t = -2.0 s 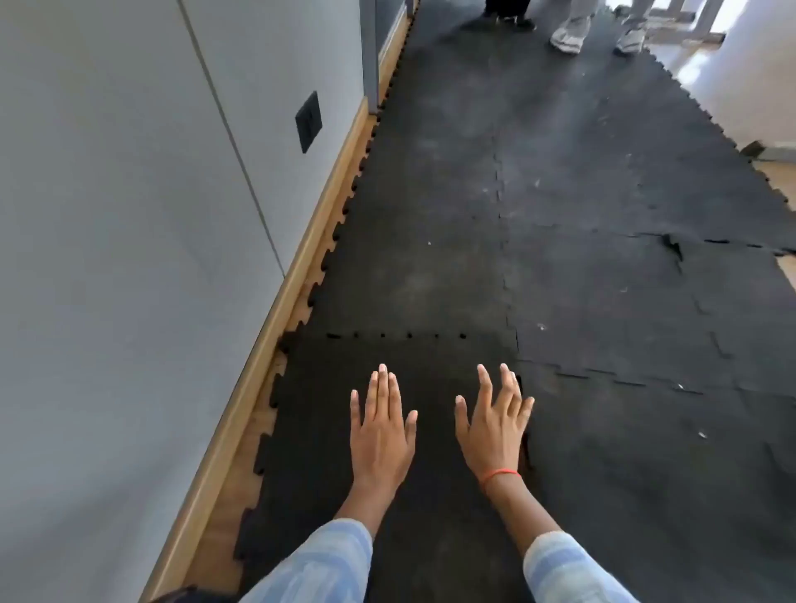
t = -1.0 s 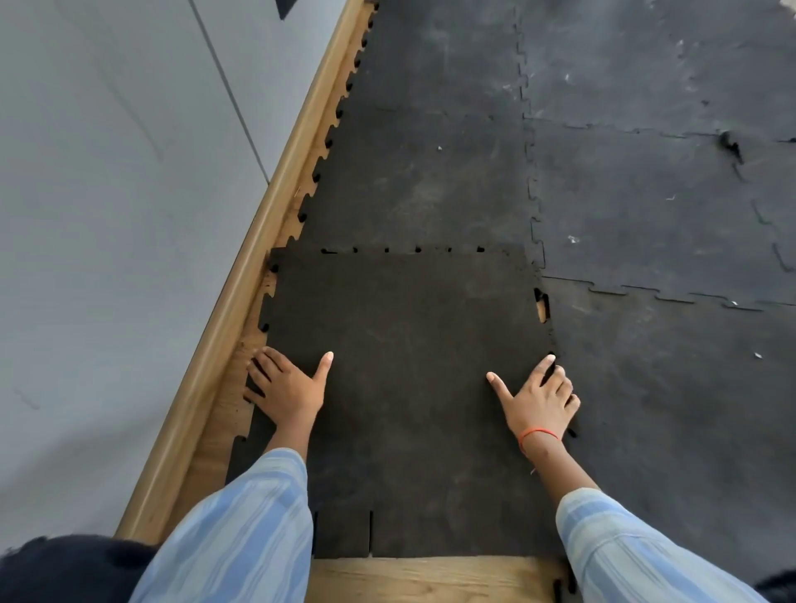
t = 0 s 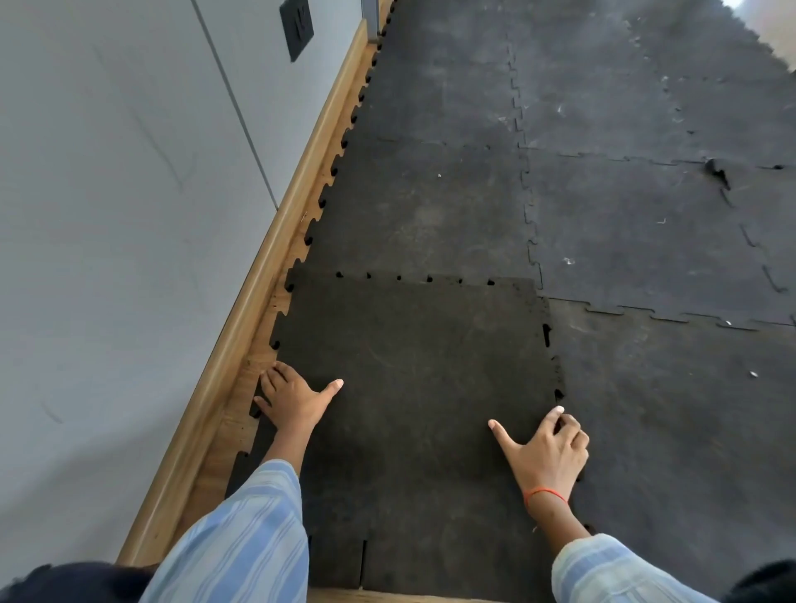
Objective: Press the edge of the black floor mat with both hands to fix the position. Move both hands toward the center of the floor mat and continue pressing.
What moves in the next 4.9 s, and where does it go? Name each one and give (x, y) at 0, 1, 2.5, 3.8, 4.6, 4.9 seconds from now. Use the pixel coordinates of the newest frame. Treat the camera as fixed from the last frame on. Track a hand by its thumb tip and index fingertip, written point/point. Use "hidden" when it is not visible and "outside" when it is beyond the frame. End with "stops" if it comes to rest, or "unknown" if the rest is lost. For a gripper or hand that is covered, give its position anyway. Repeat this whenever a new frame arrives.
black interlocking floor mat tile: (413, 416) (414, 424) (400, 419) (387, 416) (385, 408) (385, 408)
left hand: (339, 379)/(275, 359) (354, 382)/(291, 363) (416, 415)/(366, 372) (461, 435)/(428, 386) (466, 440)/(433, 390) (467, 438)/(433, 390)
right hand: (493, 429)/(561, 419) (495, 434)/(559, 422) (497, 406)/(551, 388) (520, 447)/(571, 433) (543, 521)/(591, 517) (539, 507)/(582, 495)

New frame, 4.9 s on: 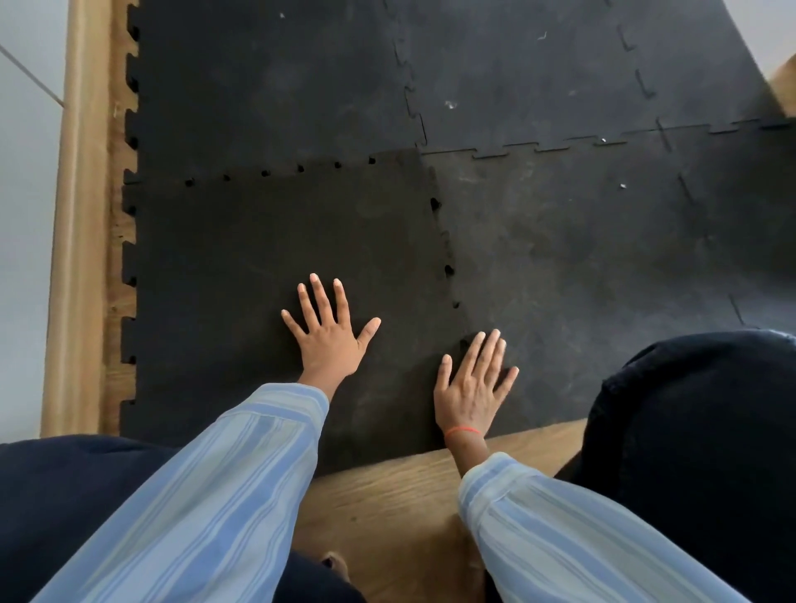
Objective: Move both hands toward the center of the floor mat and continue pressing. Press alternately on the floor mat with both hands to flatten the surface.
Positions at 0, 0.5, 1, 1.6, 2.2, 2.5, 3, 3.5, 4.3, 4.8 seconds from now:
black interlocking floor mat tile: (286, 313) (293, 315) (298, 307) (300, 307) (301, 299) (302, 299) (299, 309) (300, 306) (296, 315) (296, 315)
left hand: (374, 318)/(332, 282) (379, 311)/(335, 275) (367, 282)/(344, 248) (343, 263)/(319, 225) (344, 254)/(320, 218) (344, 253)/(321, 218) (292, 234)/(265, 199) (285, 225)/(259, 191) (249, 213)/(200, 186) (327, 227)/(290, 184)
right hand: (448, 356)/(484, 334) (421, 301)/(455, 274) (412, 267)/(441, 237) (392, 222)/(419, 188) (365, 192)/(389, 158) (366, 193)/(388, 160) (317, 201)/(319, 167) (315, 199)/(320, 167) (326, 222)/(330, 189) (371, 222)/(395, 170)

